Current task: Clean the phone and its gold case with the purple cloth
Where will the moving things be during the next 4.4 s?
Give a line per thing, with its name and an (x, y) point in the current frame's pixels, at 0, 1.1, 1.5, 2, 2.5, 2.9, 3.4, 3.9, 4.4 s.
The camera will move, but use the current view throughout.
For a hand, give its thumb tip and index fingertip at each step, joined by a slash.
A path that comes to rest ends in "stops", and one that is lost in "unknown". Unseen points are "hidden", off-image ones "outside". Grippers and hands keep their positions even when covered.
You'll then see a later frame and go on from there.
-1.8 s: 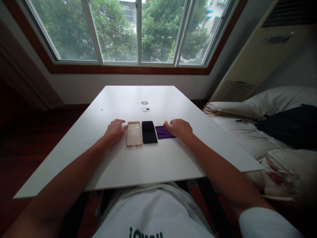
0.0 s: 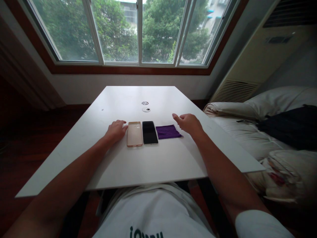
small clear spray bottle: hidden hidden hidden hidden (184, 112) (180, 111) (159, 123) (154, 132) (154, 129)
left hand: (127, 126)/(126, 123) (127, 126)/(126, 123) (127, 126)/(126, 123) (127, 126)/(126, 123) (126, 126)/(126, 124) (127, 124)/(127, 121) (141, 129)/(140, 124) (145, 135)/(147, 132) (146, 134)/(146, 122)

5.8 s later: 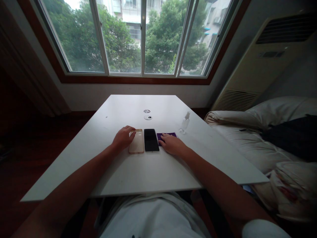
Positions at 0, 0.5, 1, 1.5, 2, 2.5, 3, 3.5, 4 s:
gold phone case: (137, 141) (137, 141) (136, 143) (133, 143) (129, 143) (128, 139) (132, 136) (131, 132) (134, 131)
purple cloth: (166, 137) (165, 134) (163, 135) (163, 135) (171, 127) (157, 120) (133, 132) (132, 132) (136, 130)
left hand: (135, 132)/(136, 131) (135, 132)/(136, 132) (133, 134)/(130, 132) (131, 135)/(129, 135) (131, 135)/(128, 134) (128, 129)/(127, 126) (133, 128)/(135, 128) (129, 124)/(135, 126) (130, 123)/(142, 127)
right hand: (159, 141)/(159, 139) (159, 136)/(158, 131) (168, 131)/(169, 127) (168, 132)/(167, 130) (176, 118)/(175, 118) (163, 113)/(162, 113) (134, 146)/(131, 136) (132, 148)/(130, 136) (131, 152)/(134, 130)

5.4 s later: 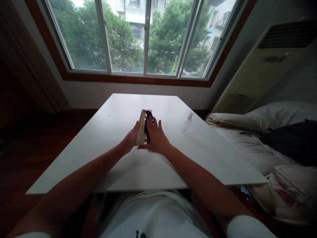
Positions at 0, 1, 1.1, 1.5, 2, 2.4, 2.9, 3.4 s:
gold phone case: (142, 128) (142, 127) (144, 126) (149, 125) (147, 126) (146, 134) (148, 134) (151, 129)
purple cloth: (148, 124) (147, 123) (148, 124) (153, 127) (158, 129) (156, 125) stops
left hand: (138, 121)/(148, 128) (139, 123)/(147, 131) (141, 125)/(147, 132) (147, 130)/(152, 126) (144, 126)/(150, 130) (146, 126)/(152, 129) (148, 128)/(153, 129) (150, 133)/(154, 127)
right hand: (139, 147)/(147, 119) (151, 131)/(147, 121) (153, 129)/(149, 121) (154, 126)/(158, 121) (163, 123)/(164, 122) (156, 126)/(155, 122) (159, 126)/(162, 121) (157, 123)/(154, 128)

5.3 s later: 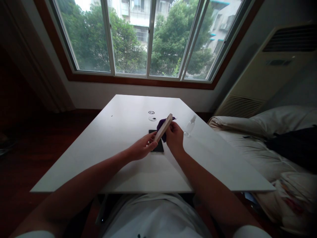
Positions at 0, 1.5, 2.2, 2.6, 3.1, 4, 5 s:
gold phone case: (163, 129) (148, 134) (139, 125) (140, 126) (149, 137) (144, 125) (144, 141)
purple cloth: (164, 128) (154, 130) (151, 131) (154, 130) (153, 130) (156, 126) (153, 131)
left hand: (157, 142)/(158, 132) (151, 139)/(152, 138) (138, 125)/(141, 135) (143, 127)/(143, 136) (153, 142)/(154, 141) (144, 126)/(144, 132) (148, 133)/(144, 135)
right hand: (165, 125)/(163, 125) (156, 131)/(153, 128) (153, 132)/(150, 132) (155, 130)/(153, 129) (155, 130)/(152, 131) (158, 126)/(156, 127) (157, 130)/(153, 127)

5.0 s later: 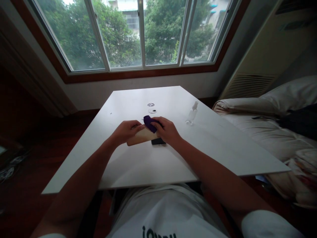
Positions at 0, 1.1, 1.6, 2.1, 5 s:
gold phone case: (142, 136) (144, 128) (147, 130) (149, 131) hidden
purple cloth: (150, 124) (155, 117) (149, 125) (153, 119) (149, 123)
right hand: (153, 122)/(150, 120) (158, 117)/(155, 114) (155, 125)/(148, 118) (157, 119)/(155, 111) (148, 124)/(149, 120)

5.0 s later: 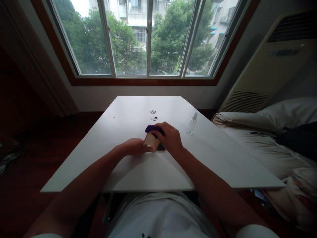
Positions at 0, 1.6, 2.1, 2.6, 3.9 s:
purple cloth: (154, 130) (158, 128) (157, 128) (158, 128) (161, 126)
right hand: (153, 130)/(154, 127) (158, 128)/(156, 126) (158, 129)/(155, 125) (156, 128)/(158, 129) (160, 125)/(158, 124)

